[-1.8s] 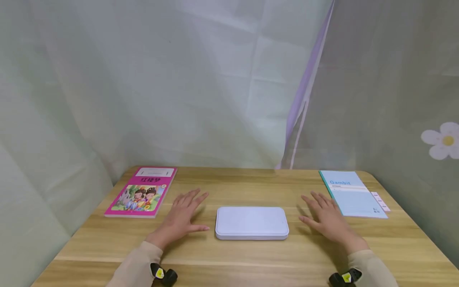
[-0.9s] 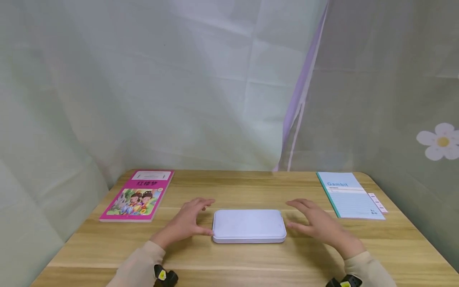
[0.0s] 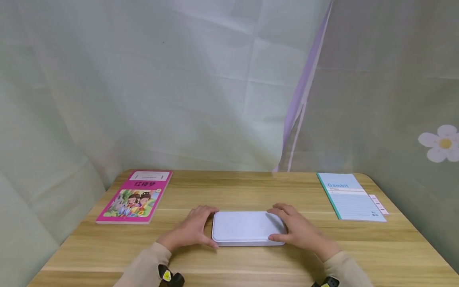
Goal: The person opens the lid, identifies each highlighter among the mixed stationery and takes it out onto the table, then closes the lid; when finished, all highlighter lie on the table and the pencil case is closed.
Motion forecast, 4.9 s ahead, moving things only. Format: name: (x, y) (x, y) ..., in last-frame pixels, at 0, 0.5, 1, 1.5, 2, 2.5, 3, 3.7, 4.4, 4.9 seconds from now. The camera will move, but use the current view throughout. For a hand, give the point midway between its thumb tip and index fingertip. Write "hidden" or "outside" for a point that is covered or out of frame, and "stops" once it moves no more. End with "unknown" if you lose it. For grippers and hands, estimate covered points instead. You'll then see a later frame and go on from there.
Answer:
right hand: (260, 225) (259, 227) (259, 227) (258, 228) (259, 228) (260, 229) (260, 229) (263, 222) (267, 220) (268, 212)

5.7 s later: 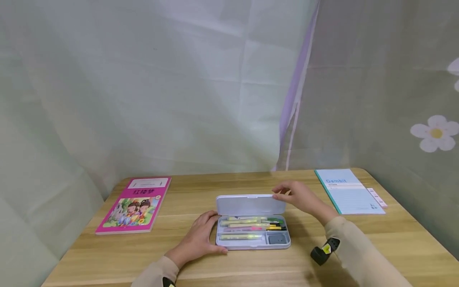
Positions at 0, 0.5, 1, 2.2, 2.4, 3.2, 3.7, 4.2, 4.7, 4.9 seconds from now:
left hand: (217, 234) (217, 234) (218, 235) (217, 235) (217, 235) (214, 231) (214, 225) stops
right hand: (266, 196) (264, 189) (264, 186) (263, 191) (263, 190) (270, 186) (276, 191) (271, 210) (267, 221) (268, 221)

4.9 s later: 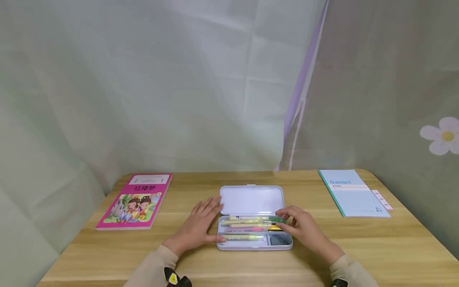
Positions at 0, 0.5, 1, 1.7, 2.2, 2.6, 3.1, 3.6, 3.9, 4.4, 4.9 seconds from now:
pale yellow highlighter: (249, 225) (249, 225) (249, 225) (250, 225) (254, 223) (260, 219) (274, 213) (289, 212) (297, 212) (309, 215) (314, 221)
right hand: (269, 222) (266, 226) (262, 227) (260, 227) (264, 223) (271, 218) (286, 212) (301, 210) (311, 211) (322, 214) (327, 219)

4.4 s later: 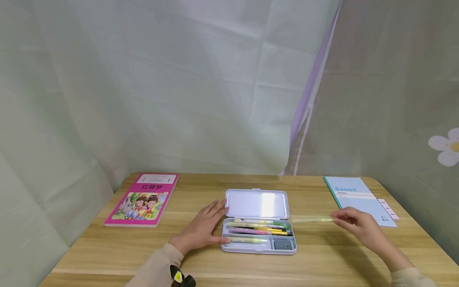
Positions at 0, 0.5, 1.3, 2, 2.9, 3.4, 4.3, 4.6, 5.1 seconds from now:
pale yellow highlighter: (313, 220) (318, 227) (318, 231) stops
right hand: (326, 220) (332, 225) (328, 233) (329, 232) (328, 216) (313, 211) (275, 224) (267, 229) (261, 235)

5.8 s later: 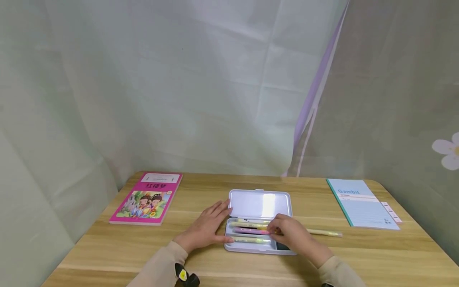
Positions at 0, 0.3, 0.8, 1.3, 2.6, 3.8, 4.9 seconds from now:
pink highlighter: (254, 231) (255, 231) (258, 230) (264, 226) (289, 228) (311, 234) (322, 238)
right hand: (262, 235) (263, 234) (266, 233) (273, 229) (299, 232) (325, 240) (335, 244)

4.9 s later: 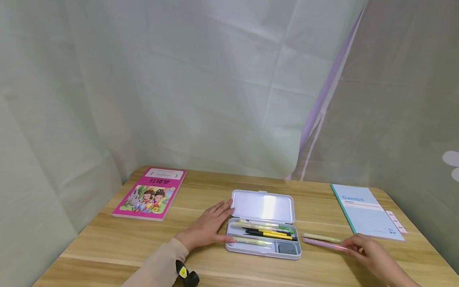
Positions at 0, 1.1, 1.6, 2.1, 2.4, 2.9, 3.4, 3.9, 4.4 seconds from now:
right hand: (336, 250) (335, 252) (335, 252) (337, 246) (333, 239) (319, 226) (296, 223) (281, 225) (269, 226)

